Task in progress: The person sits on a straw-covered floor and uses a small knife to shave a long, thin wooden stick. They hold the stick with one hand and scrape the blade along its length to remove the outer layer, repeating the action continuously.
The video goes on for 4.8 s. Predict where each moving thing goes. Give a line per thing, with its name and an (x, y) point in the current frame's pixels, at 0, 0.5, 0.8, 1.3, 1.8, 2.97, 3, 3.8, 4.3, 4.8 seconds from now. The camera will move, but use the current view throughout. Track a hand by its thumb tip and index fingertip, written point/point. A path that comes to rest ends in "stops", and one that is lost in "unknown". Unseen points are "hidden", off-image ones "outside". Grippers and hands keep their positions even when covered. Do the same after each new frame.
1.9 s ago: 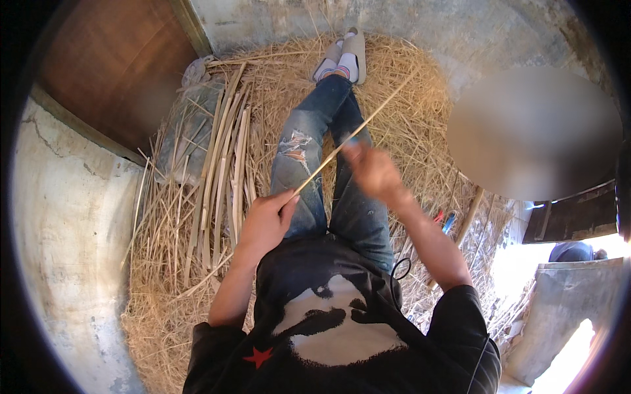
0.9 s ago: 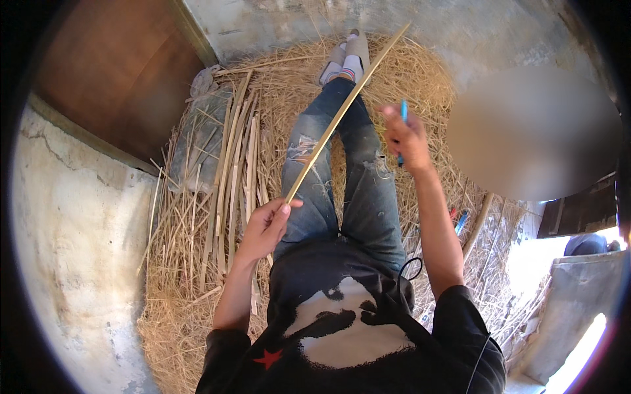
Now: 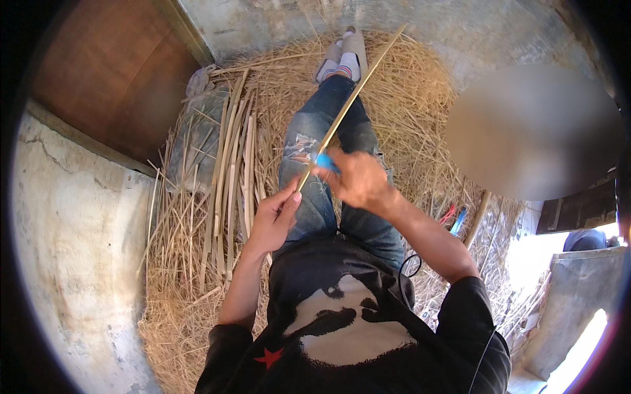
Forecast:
long thin bamboo strip: (333, 127) (331, 133) (328, 131) (327, 134) (339, 162) (332, 158) (333, 158) (314, 164) (330, 162) (332, 164)
blue utility knife: (327, 164) (329, 162) (399, 89) (350, 149) (379, 126) (333, 174) (338, 164) (467, 125) (412, 92) (406, 96)
left hand: (299, 199)/(301, 179) (294, 202)/(297, 182) (282, 205)/(286, 182) (279, 211)/(288, 194) (290, 227)/(299, 210) (286, 221)/(300, 213) (285, 222)/(299, 214) (259, 230)/(275, 222) (263, 227)/(280, 218) (273, 226)/(288, 216)
right hand: (314, 179)/(330, 166) (318, 170)/(333, 158) (390, 102)/(395, 108) (346, 158)/(358, 153) (364, 142)/(373, 129) (332, 179)/(342, 166) (337, 170)/(347, 158) (466, 105)/(460, 113) (415, 90)/(415, 100) (400, 108)/(401, 108)

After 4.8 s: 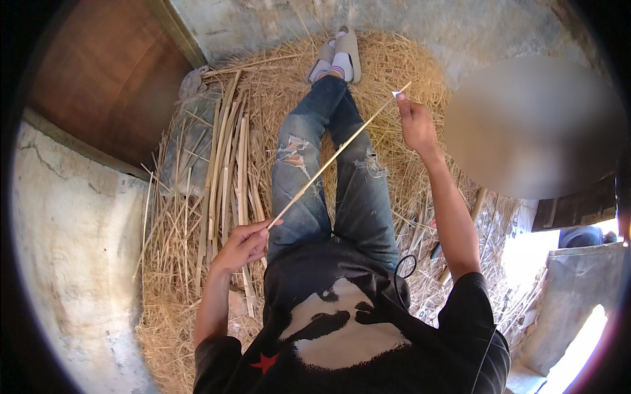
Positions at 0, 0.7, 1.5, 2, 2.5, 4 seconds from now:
long thin bamboo strip: (324, 167) (318, 164) (324, 159) (321, 155) (322, 148) (319, 140)
blue utility knife: (398, 97) (361, 113) (331, 160) (336, 142) (374, 98) (355, 104)
left hand: (266, 231)/(281, 220) (265, 230)/(282, 223) (272, 223)/(287, 212) (270, 223)/(278, 206) (272, 217)/(276, 197) (281, 205)/(280, 180)
right hand: (392, 109)/(393, 109) (363, 113)/(372, 133) (334, 155)/(342, 153) (338, 142)/(346, 149) (365, 106)/(368, 120) (338, 123)/(345, 135)

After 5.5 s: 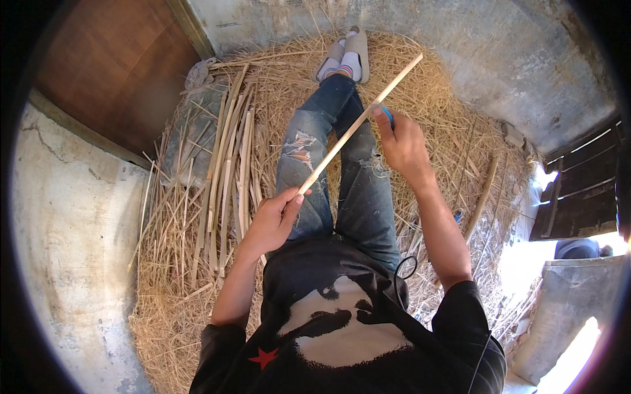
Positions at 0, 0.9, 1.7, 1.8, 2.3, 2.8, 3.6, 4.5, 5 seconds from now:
long thin bamboo strip: (340, 144) (338, 130) (336, 141) (334, 143) (323, 166) (331, 134) (356, 117) (407, 119) (375, 90)
blue utility knife: (386, 115) (345, 140) (370, 132) (379, 124) (420, 102) (340, 156) (356, 146) (463, 98) (433, 77)
left hand: (301, 199)/(309, 192) (302, 190)/(308, 186) (302, 193)/(309, 185) (300, 196)/(307, 189) (289, 219)/(291, 209) (303, 195)/(309, 174) (305, 198)/(306, 178) (274, 220)/(281, 215) (300, 168)/(297, 137)
right hand: (373, 118)/(380, 127) (328, 165)/(338, 156) (346, 127)/(348, 140) (358, 116)/(358, 129) (394, 92)/(397, 105) (310, 164)/(315, 166) (328, 146)/(332, 155) (459, 72)/(445, 68) (414, 52)/(396, 54)

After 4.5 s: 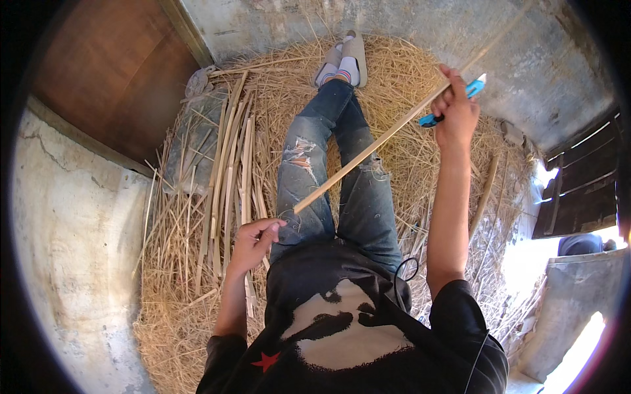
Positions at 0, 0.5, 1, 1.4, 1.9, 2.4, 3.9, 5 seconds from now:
long thin bamboo strip: (402, 122) (368, 96) (227, 122) (276, 138) (299, 141) (309, 163) (317, 154) (338, 109)
blue utility knife: (457, 98) (425, 80) (342, 174) (376, 173) (426, 100) (317, 191) (325, 161) (358, 112)
left hand: (276, 227)/(282, 221) (298, 175)/(294, 145) (280, 147)/(263, 118) (221, 160)/(203, 131) (267, 200)/(268, 176) (302, 196)/(304, 169) (310, 193)/(311, 165) (304, 198)/(307, 168)
right hand: (452, 73)/(438, 70) (405, 56)/(388, 59) (316, 187)/(322, 167) (365, 162)/(363, 150) (406, 105)/(416, 104) (311, 200)/(330, 194) (325, 164)/(338, 160) (343, 111)/(336, 114)

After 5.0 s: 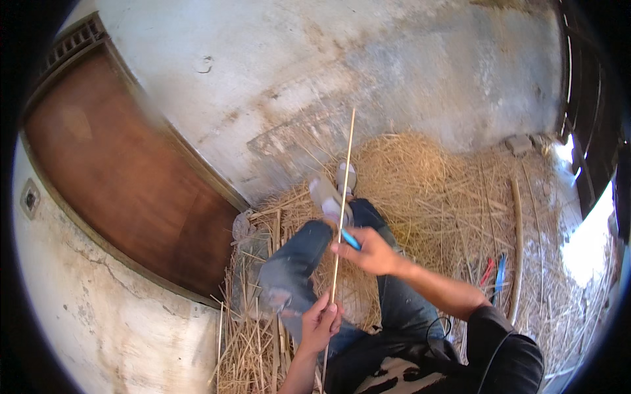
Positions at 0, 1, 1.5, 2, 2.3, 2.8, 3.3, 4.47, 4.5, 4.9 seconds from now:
long thin bamboo strip: (338, 241) (309, 218) (319, 189) (326, 192) (306, 202) (311, 208) (314, 204) (335, 202) stops
blue utility knife: (350, 239) (313, 171) (327, 153) (329, 199) (311, 222) (311, 180) (317, 207) (344, 161) (343, 165) (338, 184)
left hand: (335, 308)/(333, 286) (303, 302)/(300, 279) (309, 239)/(310, 221) (317, 233)/(323, 221) (302, 234)/(308, 223) (300, 244)/(315, 240) (304, 244)/(319, 240) (319, 244)/(333, 238) stops
right hand: (338, 245)/(338, 245) (303, 176)/(313, 174) (321, 169)/(331, 171) (323, 194)/(334, 196) (307, 220)/(319, 221) (304, 184)/(314, 188) (312, 200)/(323, 202) (336, 170)/(345, 177) (336, 173)/(345, 180) (333, 187)/(343, 192)

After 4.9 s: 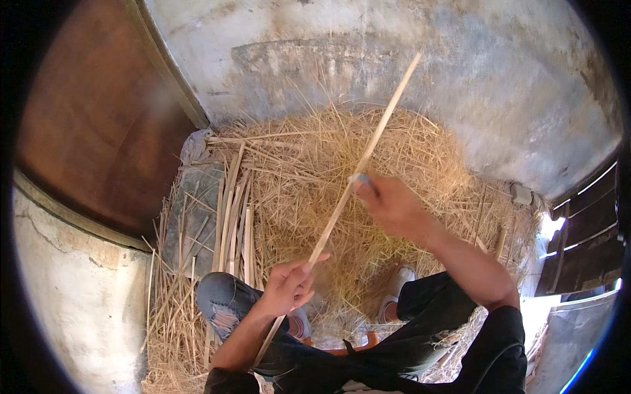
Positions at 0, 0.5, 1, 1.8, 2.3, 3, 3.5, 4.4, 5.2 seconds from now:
long thin bamboo strip: (340, 205) (337, 204) (333, 200) (352, 213) (349, 217) (340, 217) (342, 224) (355, 223) (340, 222)
blue utility knife: (364, 181) (349, 202) (351, 200) (408, 150) (368, 206) (347, 234) (362, 210) (417, 144) (358, 216)
left hand: (306, 265)/(326, 256) (305, 266)/(322, 255) (302, 265)/(319, 250) (320, 280)/(326, 256) (319, 281)/(324, 261) (320, 278)/(322, 258) (323, 279)/(324, 259) (325, 284)/(327, 263) (319, 279)/(323, 258)
right hand: (356, 187)/(363, 192) (347, 198)/(355, 204) (337, 210)/(345, 212) (397, 146)/(405, 163) (360, 210)/(375, 217) (347, 225)/(355, 226) (357, 216)/(365, 217) (399, 149)/(403, 164) (352, 211)/(364, 214)

